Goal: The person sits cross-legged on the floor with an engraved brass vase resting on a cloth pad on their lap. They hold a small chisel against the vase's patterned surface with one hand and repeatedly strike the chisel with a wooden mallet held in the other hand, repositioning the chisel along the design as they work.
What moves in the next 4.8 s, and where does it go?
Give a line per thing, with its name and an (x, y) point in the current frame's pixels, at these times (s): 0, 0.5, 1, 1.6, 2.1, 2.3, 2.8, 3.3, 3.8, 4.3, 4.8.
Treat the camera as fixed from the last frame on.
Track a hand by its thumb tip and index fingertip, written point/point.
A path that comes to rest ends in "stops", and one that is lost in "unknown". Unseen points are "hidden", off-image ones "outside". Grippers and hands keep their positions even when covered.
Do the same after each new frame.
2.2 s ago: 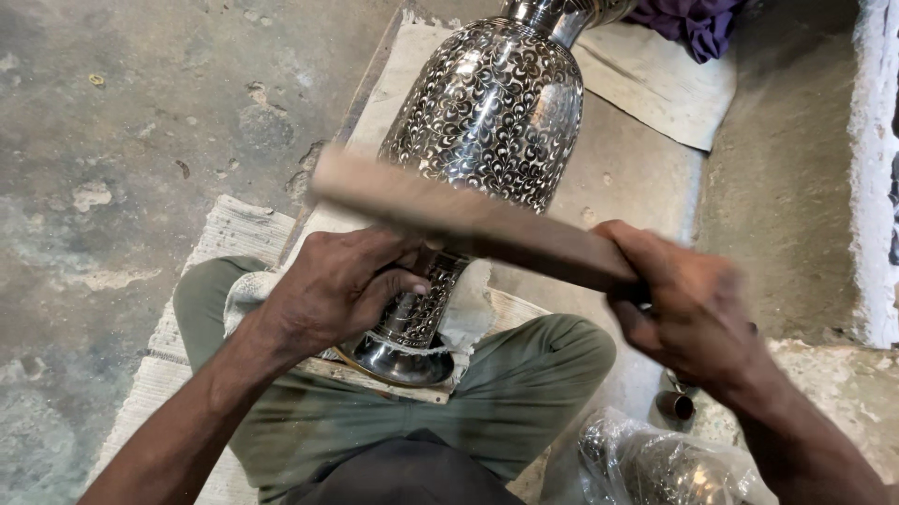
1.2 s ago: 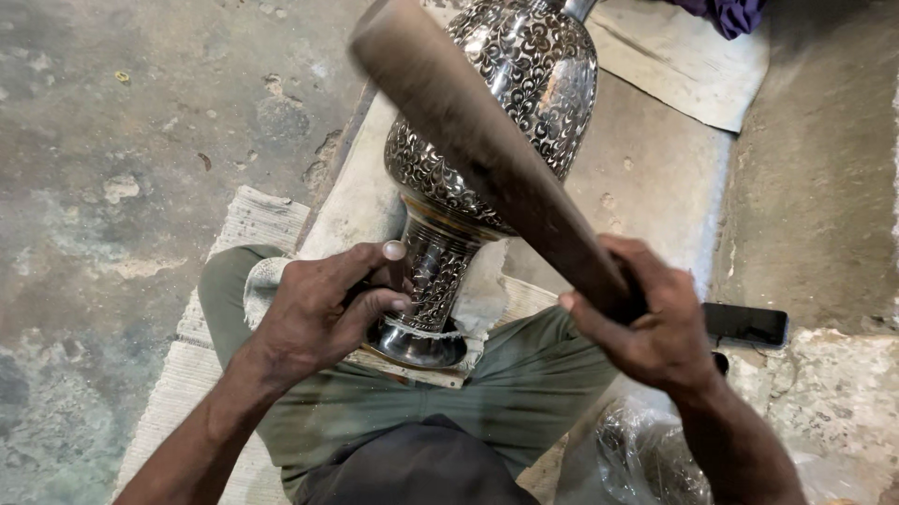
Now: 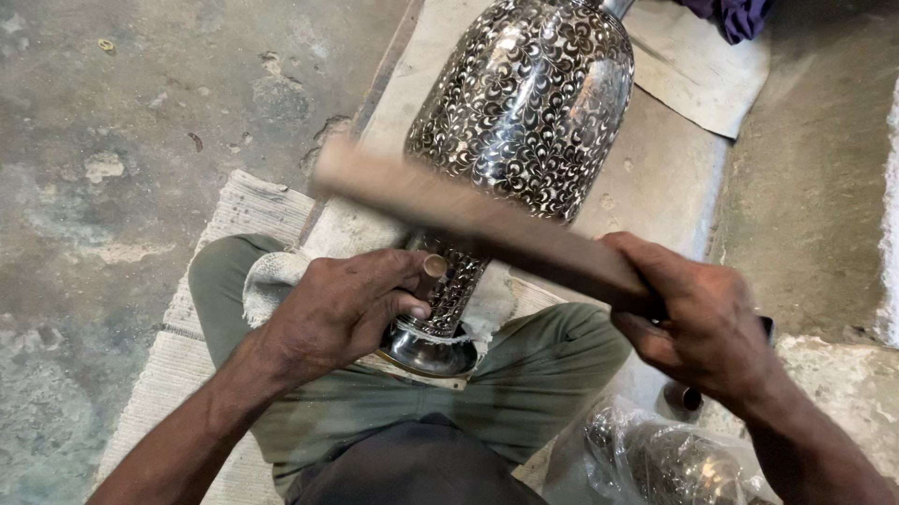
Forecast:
wooden mallet: (485, 227) (534, 222) (505, 257) (514, 254) (513, 252) (525, 251) (503, 254) (622, 264) (536, 295) (600, 277) (559, 295)
small chisel: (428, 275) (435, 280) (437, 284) (439, 285) (444, 277) (441, 273) (422, 268) (455, 304) (443, 299) (453, 302) (450, 300)
left hand: (419, 302)/(436, 261) (401, 302)/(436, 266) (402, 296)/(438, 275) (396, 294)/(439, 272) (422, 290)/(443, 267) (407, 289)/(438, 264) (419, 297)/(424, 269) (405, 320)/(457, 282) (403, 313)/(456, 283) (394, 319)/(450, 280) (402, 317)/(445, 279)
right hand: (601, 309)/(591, 249) (617, 323)/(615, 256) (615, 319)/(622, 258) (626, 321)/(626, 271) (630, 312)/(628, 270) (624, 312)/(627, 262) (624, 326)/(621, 264) (579, 317)/(593, 298) (594, 304)/(605, 294) (610, 304)/(619, 279) (614, 299)/(622, 272)

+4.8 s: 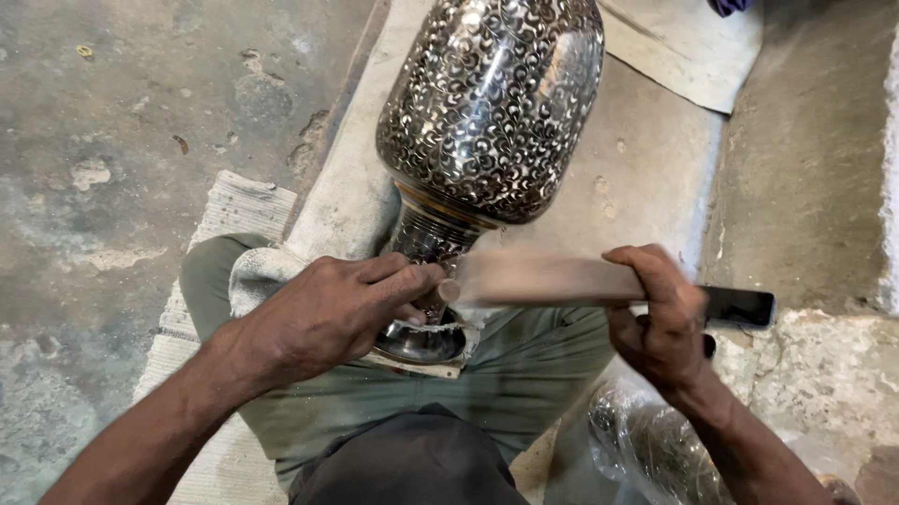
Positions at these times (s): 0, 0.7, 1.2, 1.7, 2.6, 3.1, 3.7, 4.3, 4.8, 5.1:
wooden mallet: (555, 281) (540, 274) (530, 261) (533, 223) (516, 251) (630, 257) (600, 269) (573, 291) (605, 315) (589, 313)
small chisel: (444, 290) (413, 295) (400, 277) (388, 274) (362, 256) (462, 286) (483, 282) (465, 280) (492, 299) (481, 296)
left hand: (396, 310)/(437, 270) (390, 307)/(419, 278) (394, 296)/(398, 278) (380, 295)/(394, 266) (386, 277)/(385, 255) (408, 298)/(460, 265) (431, 295)/(474, 269) (441, 300)/(464, 275) (430, 305)/(492, 278) (414, 313)/(483, 285)
right hand: (611, 282)/(616, 254) (631, 270)/(630, 239) (627, 264)/(626, 229) (622, 262)/(614, 229) (632, 258)/(629, 227) (604, 309)/(630, 300) (610, 292)/(618, 281) (618, 297)/(626, 281) (626, 299)/(639, 284) (642, 305)/(649, 290)

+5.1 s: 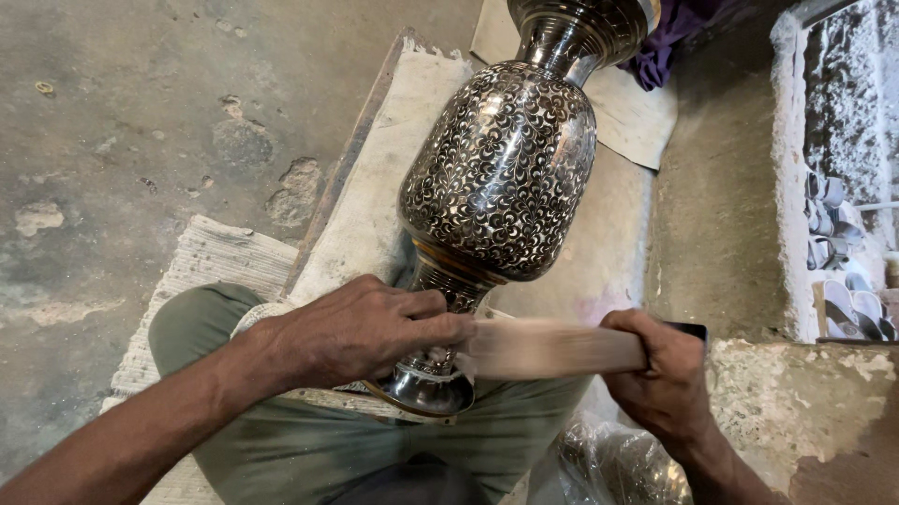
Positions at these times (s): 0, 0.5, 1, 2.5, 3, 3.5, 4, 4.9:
wooden mallet: (559, 349) (614, 385) (355, 464) (528, 273) (389, 261) (406, 274) (408, 284) (336, 249)
small chisel: (461, 338) (442, 361) (331, 277) (367, 277) hidden hidden hidden hidden
engraved brass vase: (494, 188) (494, 188) (483, 184) (442, 172) stops
left hand: (393, 357)/(464, 327) (389, 356)/(448, 333) (356, 297)/(343, 282) (375, 290)/(381, 248) (366, 300)/(354, 271) (367, 305)/(352, 265) (350, 321)/(335, 290) (366, 310)/(350, 258)
right hand: (605, 340)/(611, 327) (607, 362)/(617, 334) (433, 430)/(427, 389) (564, 310)/(590, 264) (570, 268)/(569, 228) (565, 269)/(570, 246) (579, 279)/(588, 264) (564, 275)/(571, 261)

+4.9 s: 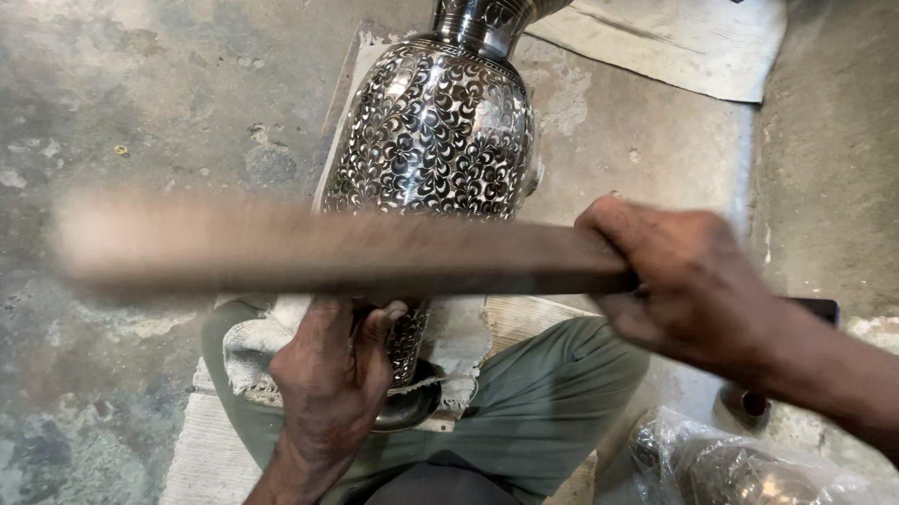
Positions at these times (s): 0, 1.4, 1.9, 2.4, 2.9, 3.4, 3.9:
wooden mallet: (351, 255) (431, 297) (344, 273) (392, 289) (303, 272) (388, 293) (338, 302)
left hand: (376, 314)/(348, 266) (377, 332)/(359, 311) (377, 317)/(352, 281) (382, 321)/(353, 295) (377, 322)/(335, 276) (381, 322)/(362, 291) (375, 330)/(364, 301)
right hand: (601, 258)/(608, 241) (629, 272)/(627, 256) (581, 277)/(580, 242) (573, 256)/(589, 242) (559, 257)/(570, 241) (568, 260)/(580, 254) (578, 261)/(592, 248)

